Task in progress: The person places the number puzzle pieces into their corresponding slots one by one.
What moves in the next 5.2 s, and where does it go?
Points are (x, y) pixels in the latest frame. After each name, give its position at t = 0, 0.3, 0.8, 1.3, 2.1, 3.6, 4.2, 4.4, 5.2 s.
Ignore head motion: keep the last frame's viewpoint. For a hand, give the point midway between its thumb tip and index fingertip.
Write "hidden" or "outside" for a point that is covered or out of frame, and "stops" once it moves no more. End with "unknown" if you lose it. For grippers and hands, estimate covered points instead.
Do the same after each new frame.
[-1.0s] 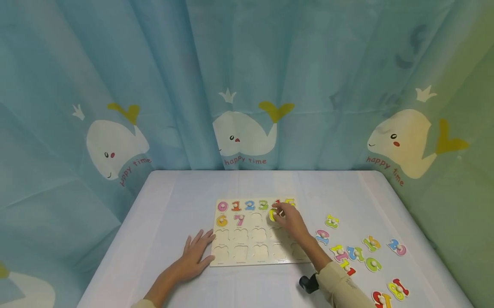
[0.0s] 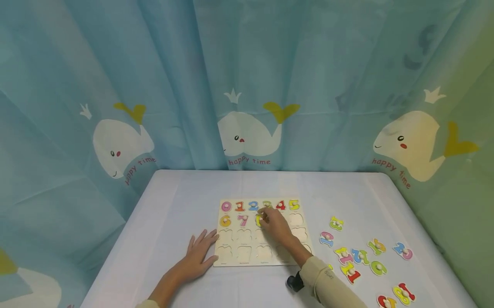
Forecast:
right hand: (259, 217) (258, 217) (258, 217) (258, 217) (284, 209) (341, 215) (351, 223) (356, 228) (369, 260)

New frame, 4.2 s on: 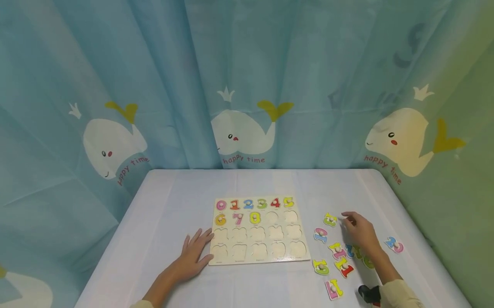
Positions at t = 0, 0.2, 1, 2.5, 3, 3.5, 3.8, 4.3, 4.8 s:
right hand: (344, 219) (349, 224) (362, 255) (366, 260) (367, 261) (367, 263) (367, 263) (367, 262) (365, 255)

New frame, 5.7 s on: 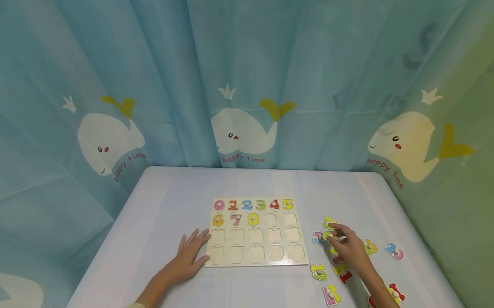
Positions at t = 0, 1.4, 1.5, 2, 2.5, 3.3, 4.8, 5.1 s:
green number 9 puzzle piece: (329, 237) (280, 219) (279, 220) (272, 218) stops
right hand: (328, 232) (279, 218) (277, 218) (271, 214) (268, 214) (286, 210) (316, 235) (316, 234)

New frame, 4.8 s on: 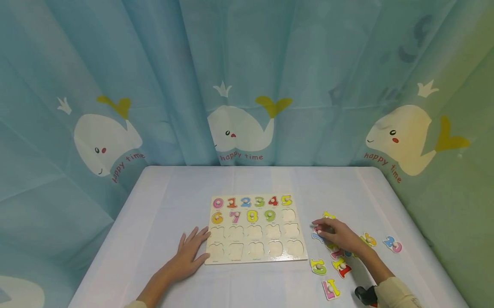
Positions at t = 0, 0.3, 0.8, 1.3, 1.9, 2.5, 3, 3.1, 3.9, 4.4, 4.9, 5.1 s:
blue and pink number 10 puzzle piece: (317, 234) (316, 232) (312, 225) (307, 224) (299, 219) (292, 216) stops
right hand: (315, 230) (315, 229) (312, 222) (305, 220) (298, 216) (292, 211) (290, 209) (289, 210) (288, 212) (288, 212) (310, 208) (324, 210)

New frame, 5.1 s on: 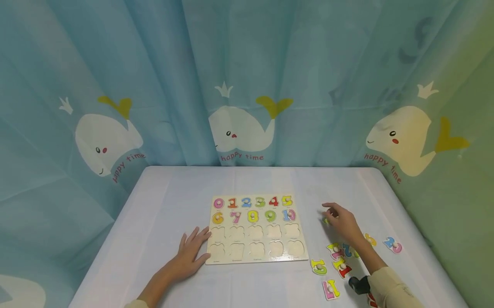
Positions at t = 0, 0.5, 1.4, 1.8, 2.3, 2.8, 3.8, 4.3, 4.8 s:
yellow and red number 11 puzzle piece: (342, 267) (342, 267) (342, 267) (342, 267) (342, 266) (340, 257) (309, 236) (294, 232) (278, 231)
right hand: (324, 210) (344, 216) (345, 247) (345, 259) (340, 263) (339, 254) (306, 233) (292, 229) (275, 228)

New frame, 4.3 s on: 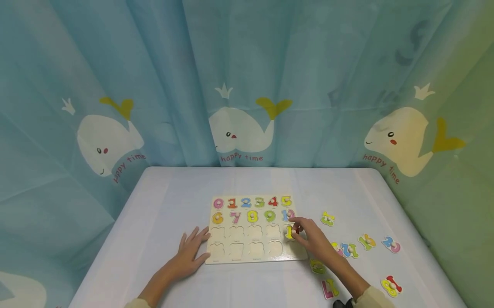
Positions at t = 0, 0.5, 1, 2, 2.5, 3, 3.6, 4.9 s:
yellow and red number 11 puzzle piece: (293, 232) (278, 231) (263, 230) (239, 232) (226, 235) (220, 234) stops
right hand: (291, 229) (274, 227) (260, 227) (236, 229) (222, 232) (217, 232) (214, 231) (247, 219)

